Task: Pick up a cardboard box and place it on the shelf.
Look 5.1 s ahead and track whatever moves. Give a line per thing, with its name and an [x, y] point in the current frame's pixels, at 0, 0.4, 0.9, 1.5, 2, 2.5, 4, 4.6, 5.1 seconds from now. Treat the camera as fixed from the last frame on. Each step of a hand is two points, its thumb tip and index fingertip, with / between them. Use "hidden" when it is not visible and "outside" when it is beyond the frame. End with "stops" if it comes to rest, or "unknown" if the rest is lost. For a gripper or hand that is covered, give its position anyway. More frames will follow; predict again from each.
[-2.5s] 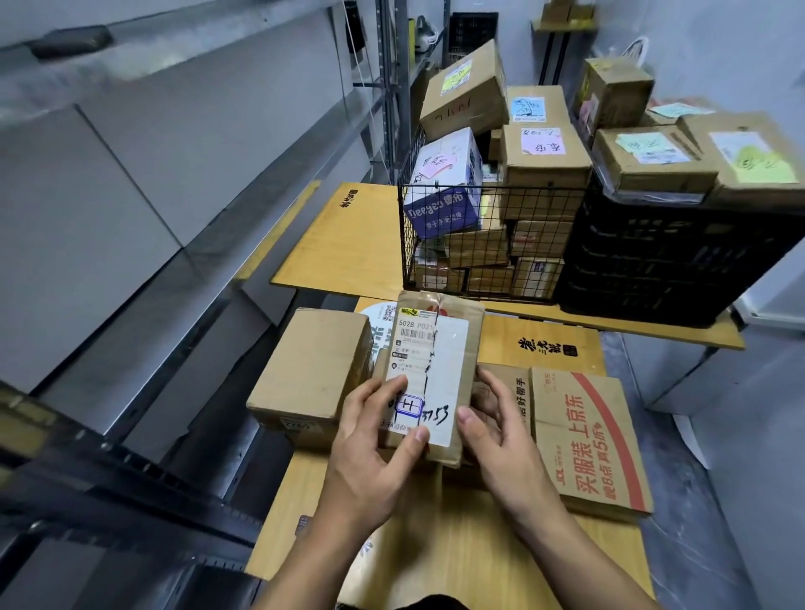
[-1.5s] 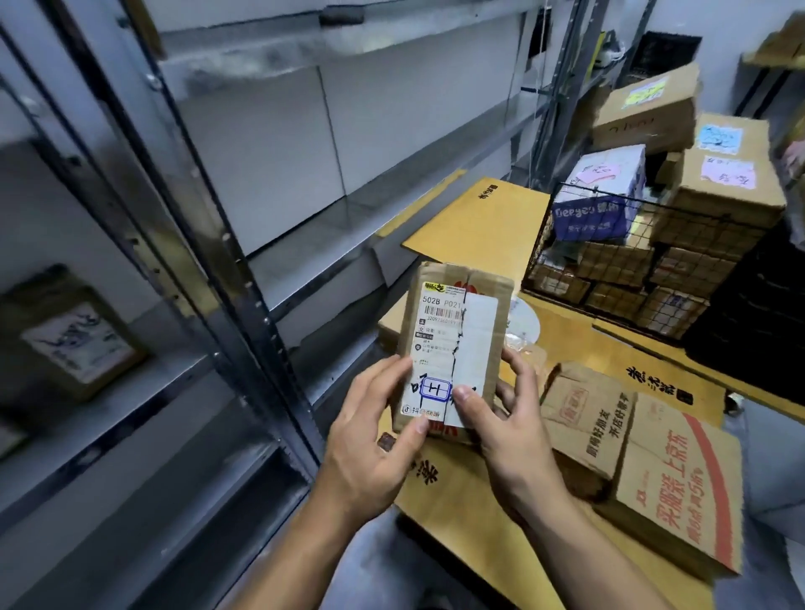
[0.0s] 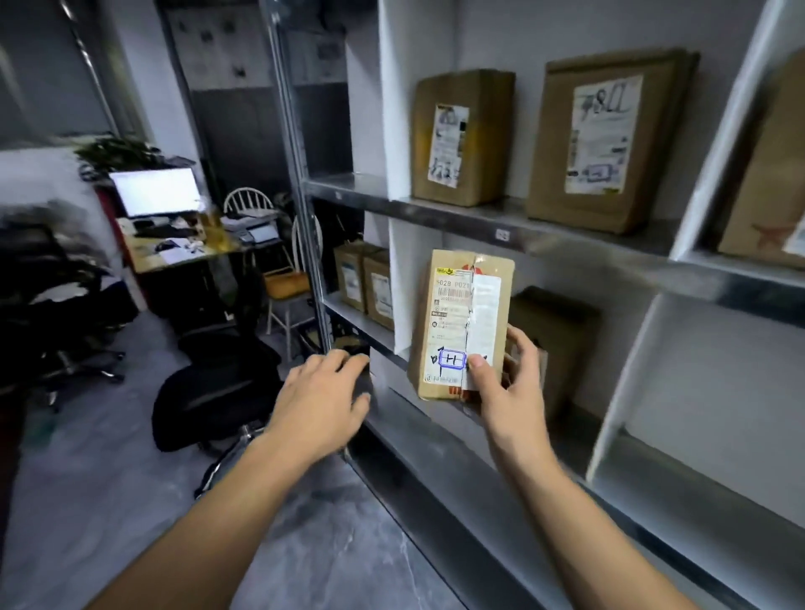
small cardboard box with white and yellow label: [463, 327] [333, 206] [311, 129] [326, 135] [331, 147] [329, 147] hidden hidden hidden
left hand: [369, 389]/[365, 349] [274, 289]/[269, 261] [252, 201]/[255, 178] [285, 175]/[290, 157] [290, 172]/[300, 156] [278, 179]/[290, 165] outside unknown
right hand: [474, 356]/[502, 323] [346, 231]/[364, 204] [316, 151]/[333, 132] [332, 145]/[347, 129] [334, 160]/[352, 142] [328, 161]/[346, 147] outside unknown

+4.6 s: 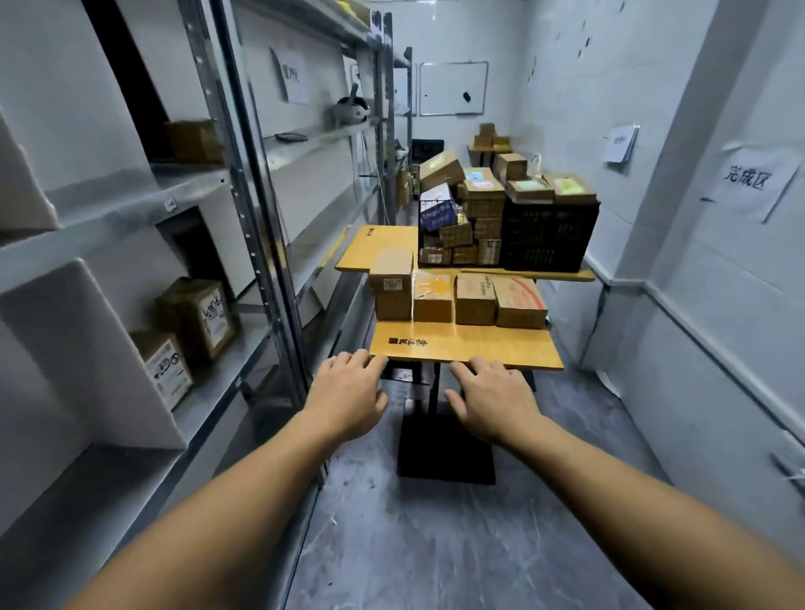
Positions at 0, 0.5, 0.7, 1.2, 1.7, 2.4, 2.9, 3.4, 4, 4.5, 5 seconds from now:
cardboard box with white and blue label: [391, 270] [391, 270] [391, 270] [391, 270] [393, 266] [415, 246] [426, 247] [420, 247] [416, 256] [370, 282] [278, 412]
left hand: [385, 388]/[383, 357] [390, 311]/[388, 294] [395, 289]/[390, 274] [380, 271]/[376, 262] [383, 270]/[380, 267] [409, 244]/[401, 238] [413, 249]/[414, 246] [419, 249]/[404, 252] [419, 269]/[397, 259] [382, 299]/[353, 288] [321, 458]/[264, 470]
right hand: [445, 389]/[454, 369] [433, 313]/[439, 301] [428, 289]/[433, 278] [407, 270]/[411, 265] [402, 267]/[408, 262] [430, 259]/[430, 249] [437, 251]/[441, 244] [439, 255]/[436, 241] [436, 256]/[437, 253] [392, 285]/[385, 269] [318, 404]/[288, 373]

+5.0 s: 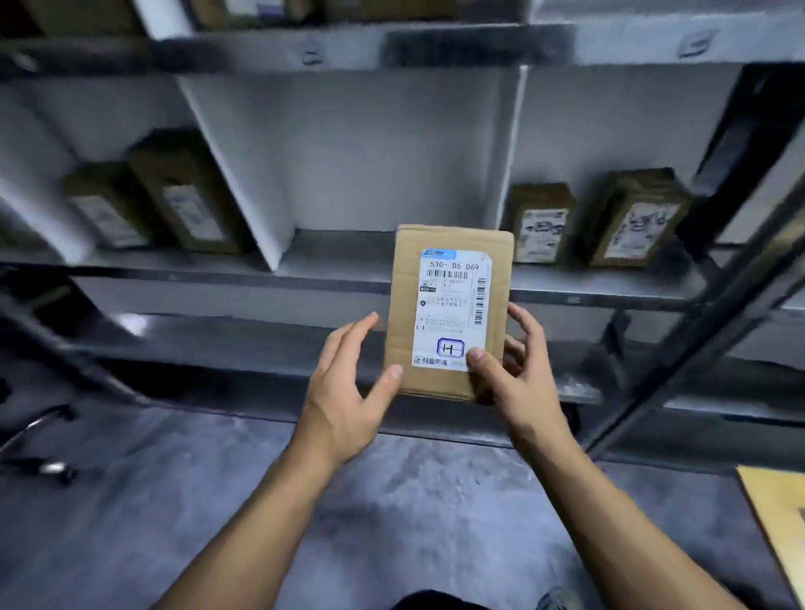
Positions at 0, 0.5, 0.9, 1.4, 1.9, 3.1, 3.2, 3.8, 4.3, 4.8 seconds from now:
cardboard box with white and blue label: [448, 313] [19, 215] outside outside outside outside outside hidden hidden hidden
left hand: [397, 370]/[378, 320] outside outside outside outside outside outside [70, 230]/[96, 192] [332, 324]/[372, 284] [668, 486]/[740, 473]
right hand: [472, 353]/[506, 306] [73, 248]/[90, 182] outside outside outside outside outside [123, 270]/[161, 240] [379, 422]/[436, 420] outside

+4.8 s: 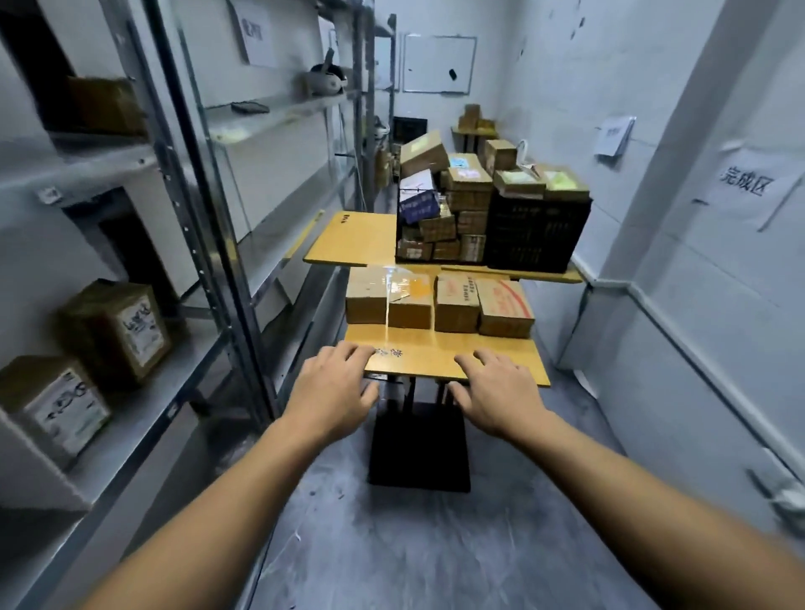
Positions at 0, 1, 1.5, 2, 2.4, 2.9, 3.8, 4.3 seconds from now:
flat cardboard box with red stripe and red lettering: [504, 307] [504, 307] [511, 317] [513, 327] [526, 309] [521, 289] [533, 280] [525, 270]
left hand: [376, 378]/[373, 346] [492, 293]/[487, 282] [509, 313]/[504, 303] [511, 333]/[500, 320] [521, 311]/[513, 297] [520, 289]/[508, 279] [521, 294]/[506, 280] [517, 290]/[503, 271]
right hand: [449, 380]/[456, 358] [513, 299]/[515, 291] [517, 325]/[522, 317] [526, 331]/[532, 323] [541, 318]/[547, 309] [543, 306]/[541, 297] [557, 285]/[556, 279] [554, 282]/[554, 265]

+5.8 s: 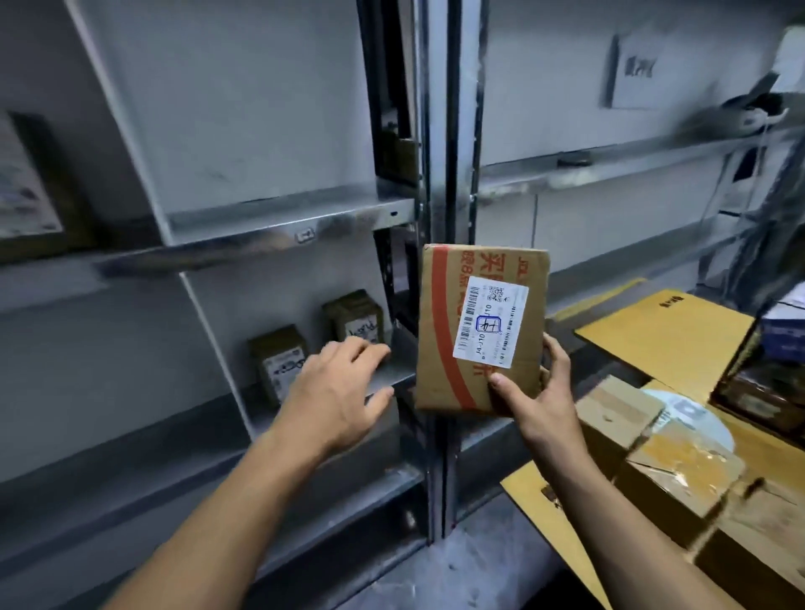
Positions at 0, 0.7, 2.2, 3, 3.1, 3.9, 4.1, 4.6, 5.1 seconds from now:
flat cardboard box with red stripe and red lettering: [482, 328] [253, 108] [214, 142] stops
crumpled cardboard box with black lettering and handwritten label: [761, 547] [761, 547] [761, 547] [761, 547] [761, 547] outside outside outside outside
left hand: [391, 385]/[387, 343] [199, 235]/[185, 193] [251, 312]/[243, 272] [681, 480]/[682, 443] [719, 500]/[721, 461] outside outside outside outside
right hand: [491, 374]/[539, 330] [280, 159]/[312, 115] [341, 288]/[350, 264] [741, 524]/[759, 502] [772, 548]/[794, 523] outside outside outside outside

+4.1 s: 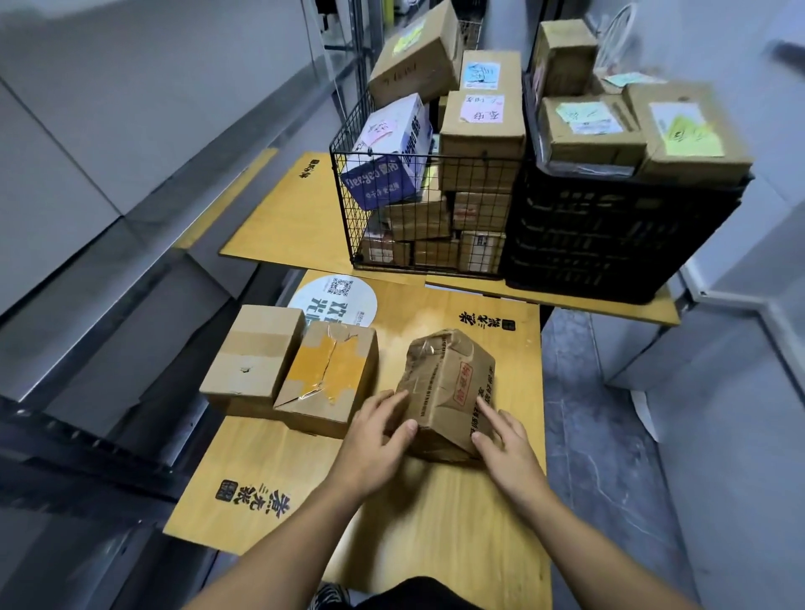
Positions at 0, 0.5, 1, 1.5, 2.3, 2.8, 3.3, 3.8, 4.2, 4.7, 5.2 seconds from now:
crumpled cardboard box with black lettering and handwritten label: [445, 392] [479, 402] [468, 407] [479, 418] [264, 376] outside hidden hidden hidden hidden hidden
left hand: [412, 418]/[404, 385] [445, 441]/[439, 401] [427, 433]/[422, 401] [451, 447]/[442, 401] [250, 442]/[217, 385] unknown
right hand: [473, 429]/[476, 396] [486, 412]/[502, 382] [502, 436]/[502, 403] [484, 443]/[509, 405] [297, 398]/[316, 331] outside unknown

